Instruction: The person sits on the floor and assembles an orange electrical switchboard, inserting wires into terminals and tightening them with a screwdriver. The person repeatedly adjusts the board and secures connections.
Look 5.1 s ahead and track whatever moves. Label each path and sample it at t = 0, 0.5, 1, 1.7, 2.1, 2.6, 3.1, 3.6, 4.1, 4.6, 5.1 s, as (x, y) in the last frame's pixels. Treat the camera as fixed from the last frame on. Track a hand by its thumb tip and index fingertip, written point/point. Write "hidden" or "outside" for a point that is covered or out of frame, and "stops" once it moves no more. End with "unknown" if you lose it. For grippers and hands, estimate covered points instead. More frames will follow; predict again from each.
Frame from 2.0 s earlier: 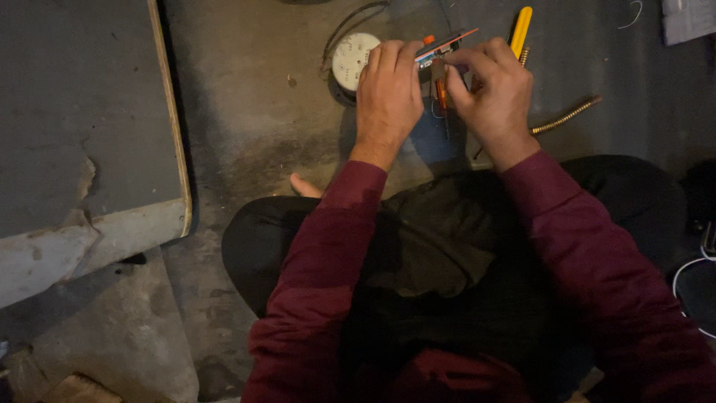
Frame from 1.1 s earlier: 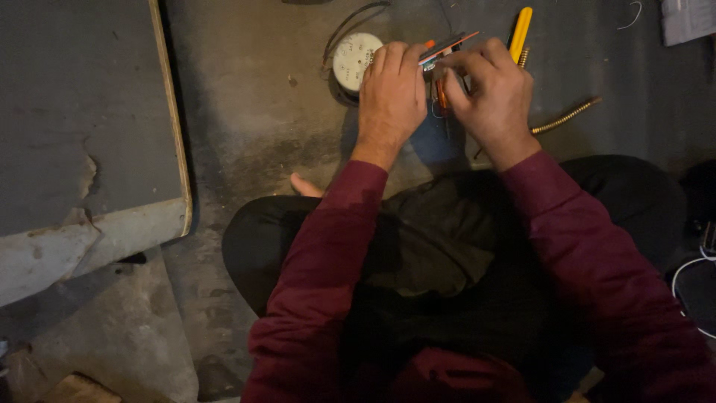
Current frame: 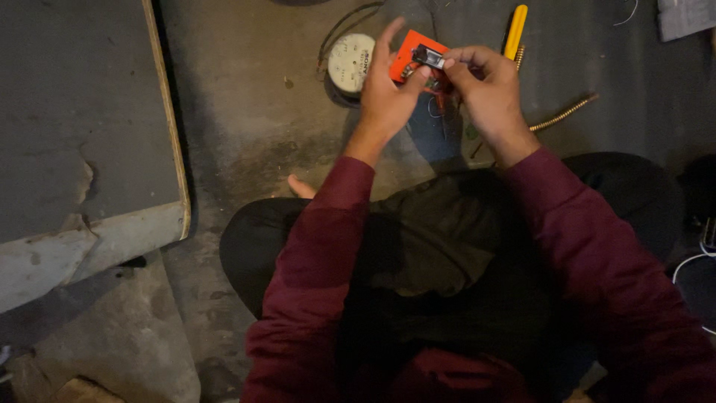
orange switchboard panel: (423, 63) (419, 68) (421, 67) (422, 68) (424, 72) (428, 73) (426, 72) (415, 68) (409, 66) stops
left hand: (424, 76)/(398, 25) (426, 75)/(383, 20) (435, 91)/(407, 15) (432, 93)/(408, 19) (433, 94)/(412, 33) (434, 95)/(415, 34) (434, 94)/(415, 37) (419, 82)/(405, 31) (411, 81)/(396, 31) (398, 83)/(404, 31) (399, 85)/(407, 31)
right hand: (451, 62)/(445, 61) (440, 67)/(437, 69) (444, 76)/(449, 68) (442, 79)/(439, 75) (442, 84)/(439, 78) (443, 85)/(439, 81) (446, 82)/(443, 79) (449, 59)/(443, 75) (434, 92)/(432, 78) (433, 86)/(442, 75) (435, 83)/(445, 78)

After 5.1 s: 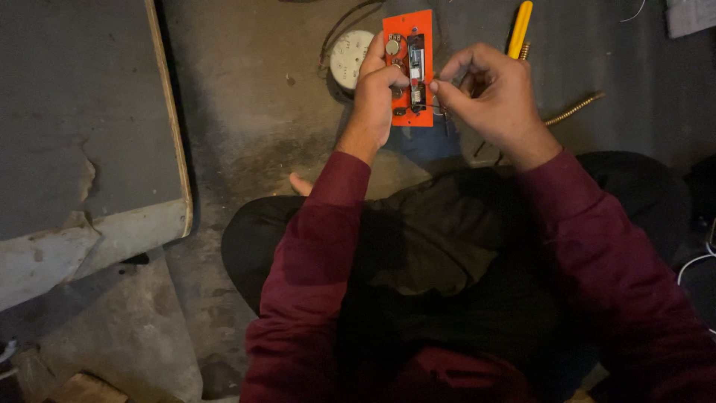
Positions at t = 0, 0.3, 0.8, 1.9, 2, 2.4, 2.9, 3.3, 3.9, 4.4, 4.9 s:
left hand: (400, 82)/(408, 28) (401, 83)/(412, 33) (407, 84)/(412, 28) (404, 78)/(404, 31) (405, 78)/(405, 30) (412, 80)/(405, 25) (409, 79)/(405, 30) (405, 73)/(404, 35) (426, 83)/(418, 33) (415, 77)/(405, 33) (399, 72)/(399, 21)
right hand: (436, 81)/(447, 75) (440, 80)/(450, 76) (435, 80)/(447, 76) (431, 83)/(435, 70) (432, 84)/(436, 71) (434, 83)/(436, 74) (434, 82)/(440, 69) (439, 79)/(444, 71) (439, 85)/(441, 78) (469, 57)/(476, 47) (497, 57)/(525, 26)

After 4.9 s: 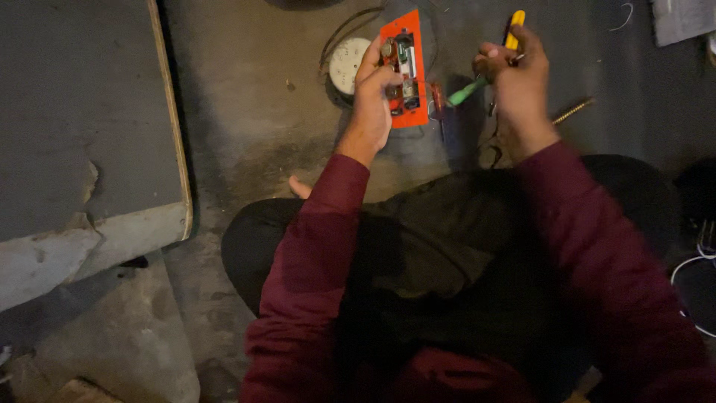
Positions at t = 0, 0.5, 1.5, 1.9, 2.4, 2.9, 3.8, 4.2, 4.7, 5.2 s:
green-handled screwdriver: (474, 86) (453, 127) (456, 82) (446, 92) (444, 92) (431, 95) (456, 87) (449, 88) (459, 89) (458, 77)
left hand: (396, 77)/(395, 27) (401, 70)/(400, 26) (389, 76)/(396, 30) (391, 76)/(396, 36) (394, 64)/(393, 35) (395, 64)/(389, 31) (406, 86)/(392, 27) (406, 84)/(383, 26) (402, 85)/(390, 26) (391, 76)/(374, 23)
right hand: (492, 61)/(518, 31) (444, 103)/(483, 44) (448, 86)/(441, 68) (436, 94)/(432, 78) (435, 95)/(432, 79) (428, 104)/(428, 84) (443, 93)/(451, 79) (438, 95)/(450, 69) (440, 88)/(450, 77) (441, 88)/(452, 68)

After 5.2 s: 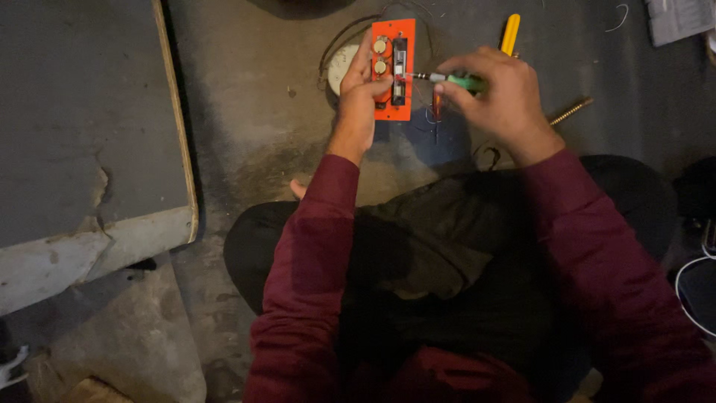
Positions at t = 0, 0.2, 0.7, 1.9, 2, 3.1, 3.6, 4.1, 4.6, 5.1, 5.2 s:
orange switchboard panel: (394, 69) (395, 71) (399, 74) (399, 73) (396, 70) (407, 89) (413, 88) (415, 91) (407, 94) (401, 91) (401, 92)
green-handled screwdriver: (451, 81) (447, 81) (443, 85) (450, 83) (455, 76) (483, 50) (452, 72) (450, 70) (443, 73) (433, 75) (435, 74)
left hand: (387, 81)/(370, 30) (391, 79)/(376, 33) (397, 83)/(378, 32) (398, 85)/(377, 33) (397, 81)/(376, 35) (392, 87)/(405, 49) (396, 86)/(410, 48) (399, 86)/(415, 49) (394, 90)/(412, 58) stops
right hand: (435, 91)/(445, 72) (434, 92)/(443, 73) (432, 95)/(441, 77) (446, 88)/(457, 70) (450, 78)/(463, 58) (503, 40)/(521, 19) (459, 67)/(481, 48) (462, 65)/(483, 33) (469, 65)/(464, 50) (449, 74)/(449, 48) (438, 74)/(451, 54)

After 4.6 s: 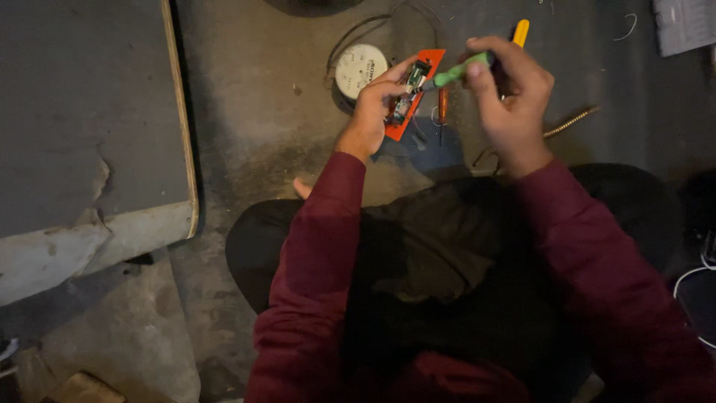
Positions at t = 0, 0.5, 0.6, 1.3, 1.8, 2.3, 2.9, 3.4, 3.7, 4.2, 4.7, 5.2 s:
orange switchboard panel: (412, 93) (405, 90) (406, 91) (425, 56) (443, 69) (426, 59) (433, 46) (436, 47) (435, 47) (436, 56) stops
green-handled screwdriver: (454, 74) (445, 75) (446, 75) (481, 136) (481, 136) hidden hidden hidden hidden hidden hidden hidden
left hand: (398, 89)/(418, 58) (391, 85)/(410, 59) (393, 85)/(412, 58) (415, 79)/(415, 25) (431, 78)/(424, 30) (395, 60)/(390, 42) (396, 63)/(392, 43) (400, 64)/(395, 43) (400, 63)/(394, 42) (403, 69)/(399, 55) stops
right hand: (477, 66)/(472, 51) (457, 75)/(458, 49) (446, 75)/(459, 54) (446, 72)/(442, 75) (475, 58)/(466, 62) (468, 59)/(469, 48) (461, 59)/(471, 47) (467, 63)/(466, 50) (459, 64)/(470, 54) (447, 77)/(459, 60) (449, 75)/(453, 57) (452, 77)/(453, 61)

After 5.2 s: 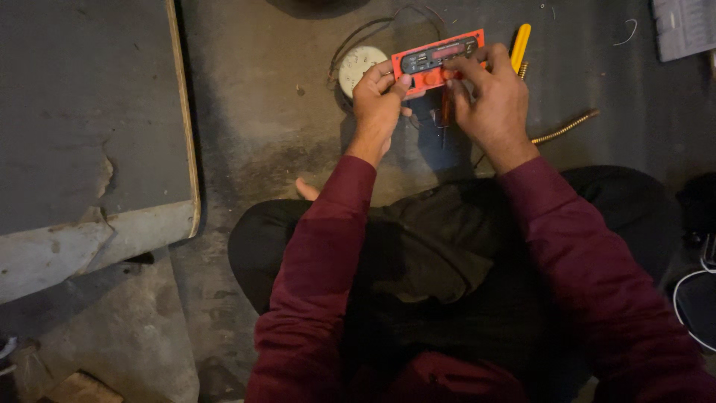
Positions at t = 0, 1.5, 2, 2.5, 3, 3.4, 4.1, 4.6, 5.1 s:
orange switchboard panel: (439, 63) (440, 78) (437, 74) (432, 70) stops
green-handled screwdriver: hidden (505, 73) (467, 71) (449, 90) (460, 88) stops
left hand: (406, 78)/(403, 64) (407, 82)/(404, 66) (404, 84)/(402, 66) (399, 81)/(394, 60) (399, 79)/(391, 54) (401, 80)/(395, 53) (403, 80)/(394, 53) (403, 83)/(396, 54) (401, 82)/(401, 52)
right hand: (453, 84)/(454, 68) (500, 74)/(496, 69) (464, 60)/(472, 39) (442, 97)/(445, 69) (453, 88)/(456, 67) (452, 90)/(454, 71) (450, 93)/(462, 76) (449, 92)/(462, 76) (442, 86)/(461, 82)

